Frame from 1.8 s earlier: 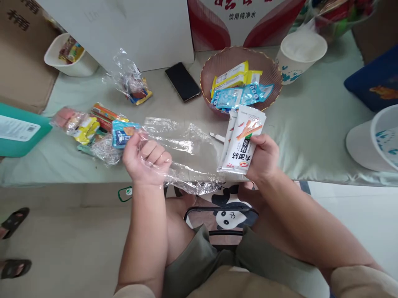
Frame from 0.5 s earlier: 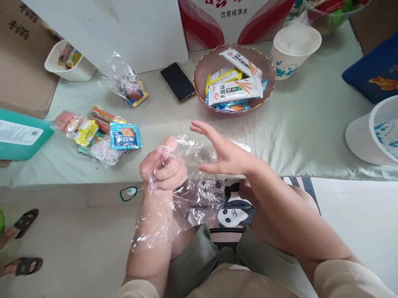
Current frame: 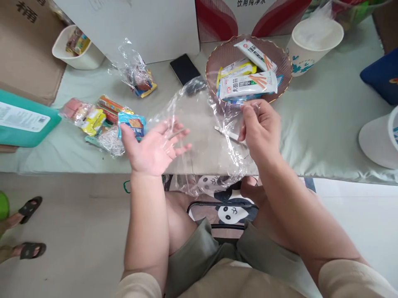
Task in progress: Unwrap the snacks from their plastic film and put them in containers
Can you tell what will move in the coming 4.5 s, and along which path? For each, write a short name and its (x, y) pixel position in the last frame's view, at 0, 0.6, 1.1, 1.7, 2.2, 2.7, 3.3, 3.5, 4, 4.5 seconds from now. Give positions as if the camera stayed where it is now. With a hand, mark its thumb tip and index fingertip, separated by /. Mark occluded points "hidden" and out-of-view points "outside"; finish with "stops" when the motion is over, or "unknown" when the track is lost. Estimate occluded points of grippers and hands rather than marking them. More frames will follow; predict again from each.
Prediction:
clear plastic film: (205, 137) (207, 133) (226, 124) (209, 137) (210, 135) (203, 137) (203, 149) (202, 148) (218, 132) (213, 136)
left hand: (142, 108)/(171, 121) (147, 113)/(162, 130) (177, 125)/(176, 134) (128, 125)/(154, 135) (141, 112)/(165, 132) (131, 105)/(159, 127) (122, 106)/(156, 128) (129, 107)/(159, 129) (170, 125)/(173, 131) (168, 122)/(175, 130)
right hand: (243, 101)/(242, 112) (264, 92)/(258, 114) (295, 81)/(268, 109) (269, 123)/(256, 129) (290, 98)/(255, 111) (254, 120)/(241, 123) (242, 126)/(236, 149) (237, 149)/(239, 150) (280, 101)/(243, 123) (265, 103)/(244, 117)

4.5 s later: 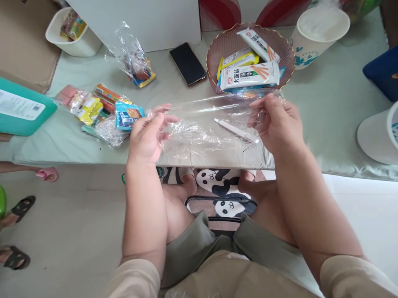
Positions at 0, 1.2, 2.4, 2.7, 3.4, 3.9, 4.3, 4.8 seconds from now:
clear plastic film: (211, 126) (223, 121) (219, 121) (222, 154) (224, 130) (222, 126) (220, 127) (210, 131)
left hand: (166, 109)/(173, 119) (175, 114)/(179, 113) (177, 119)/(156, 111) (202, 145)/(190, 120) (219, 131)/(217, 133) (215, 130)/(214, 132) (216, 131)/(220, 128) (209, 127)/(212, 129)
right hand: (266, 92)/(244, 108) (313, 69)/(278, 104) (274, 100)/(296, 87) (231, 132)/(239, 102) (234, 107)/(227, 118) (229, 118)/(223, 122) (237, 112)/(225, 127) (231, 118)/(215, 128)

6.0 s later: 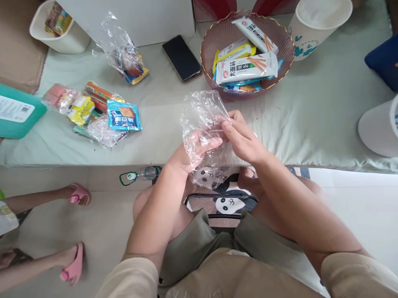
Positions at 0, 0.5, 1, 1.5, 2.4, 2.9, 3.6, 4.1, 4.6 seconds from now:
clear plastic film: (207, 135) (210, 134) (212, 138) (213, 134) (214, 134) (212, 133) (211, 132) (218, 127) (226, 126)
left hand: (227, 140)/(225, 128) (211, 122)/(195, 133) unknown
right hand: (223, 121)/(210, 130) (230, 113)/(214, 122) (230, 105)/(217, 114) (230, 105)/(215, 117) (229, 110)/(213, 120) (227, 110)/(213, 121) (232, 107)/(218, 118) (254, 98)/(232, 104) (259, 92)/(236, 99)

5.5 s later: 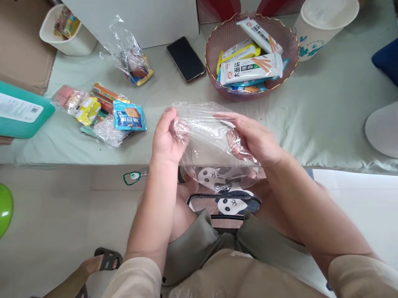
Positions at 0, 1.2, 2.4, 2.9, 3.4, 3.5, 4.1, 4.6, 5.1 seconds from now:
clear plastic film: (215, 141) (210, 126) (212, 120) (216, 118) (224, 112) stops
left hand: (178, 104)/(178, 113) (194, 128)/(191, 126) (185, 110)/(178, 109) (185, 113)/(165, 96) unknown
right hand: (232, 114)/(210, 117) (229, 119)/(231, 130) (230, 115)/(242, 94) (227, 118)/(231, 124) (232, 113)/(236, 123) stops

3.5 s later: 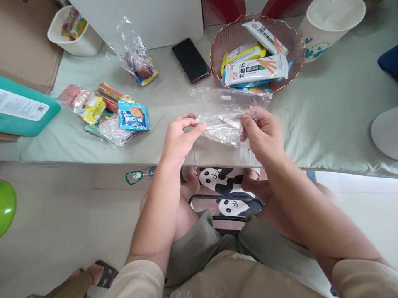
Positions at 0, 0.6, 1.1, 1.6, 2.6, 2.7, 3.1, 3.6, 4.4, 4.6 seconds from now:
clear plastic film: (227, 114) (227, 113) (229, 113) (228, 114) (223, 119) (222, 119) (216, 131) (213, 143) (229, 128) (242, 115)
left hand: (207, 121)/(199, 129) (201, 113)/(195, 121) (193, 110)/(190, 121) (205, 122)/(188, 126) (209, 125)/(199, 122) (204, 123)/(196, 120) (199, 126)/(193, 126) (196, 131)/(194, 121) (231, 125)/(227, 119) (249, 122)/(231, 115)
right hand: (238, 113)/(241, 123) (238, 117)/(239, 123) (240, 115)/(241, 123) (241, 113)/(241, 123) (235, 123)/(231, 122) (238, 121)/(236, 120) (237, 123)/(240, 136) (222, 158)/(229, 160) (233, 128)/(235, 121) (250, 117)/(254, 120)

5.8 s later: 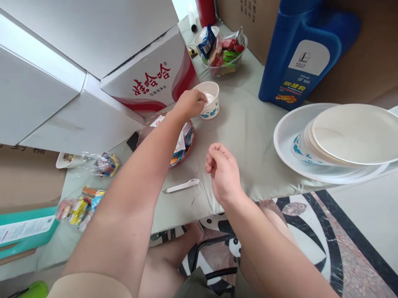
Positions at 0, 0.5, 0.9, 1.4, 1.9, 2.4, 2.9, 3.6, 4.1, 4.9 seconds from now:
film-wrapped blue snack pack: (98, 201) (98, 201) (98, 201) (98, 201) (108, 209) (118, 201) (133, 208) (158, 198) (154, 197) (162, 200)
white utility knife: (182, 185) (182, 185) (182, 185) (182, 185) (182, 185) (182, 185) (175, 187) (177, 188) (174, 197) (178, 191)
left hand: (200, 105)/(207, 106) (208, 101)/(208, 107) (185, 99)/(189, 99) (136, 203)/(133, 204) (116, 214)/(109, 209) (120, 209)/(107, 202) (130, 199)/(141, 197) (150, 198)/(165, 188) (156, 196)/(152, 183) (162, 198)/(160, 183)
right hand: (208, 150)/(210, 155) (228, 141)/(227, 145) (228, 142)/(228, 145) (174, 189)/(179, 191) (153, 211)/(154, 210) (166, 203)/(163, 202) (173, 194)/(174, 189) (163, 195)/(168, 195) (161, 202)/(161, 201) (167, 202)/(166, 201)

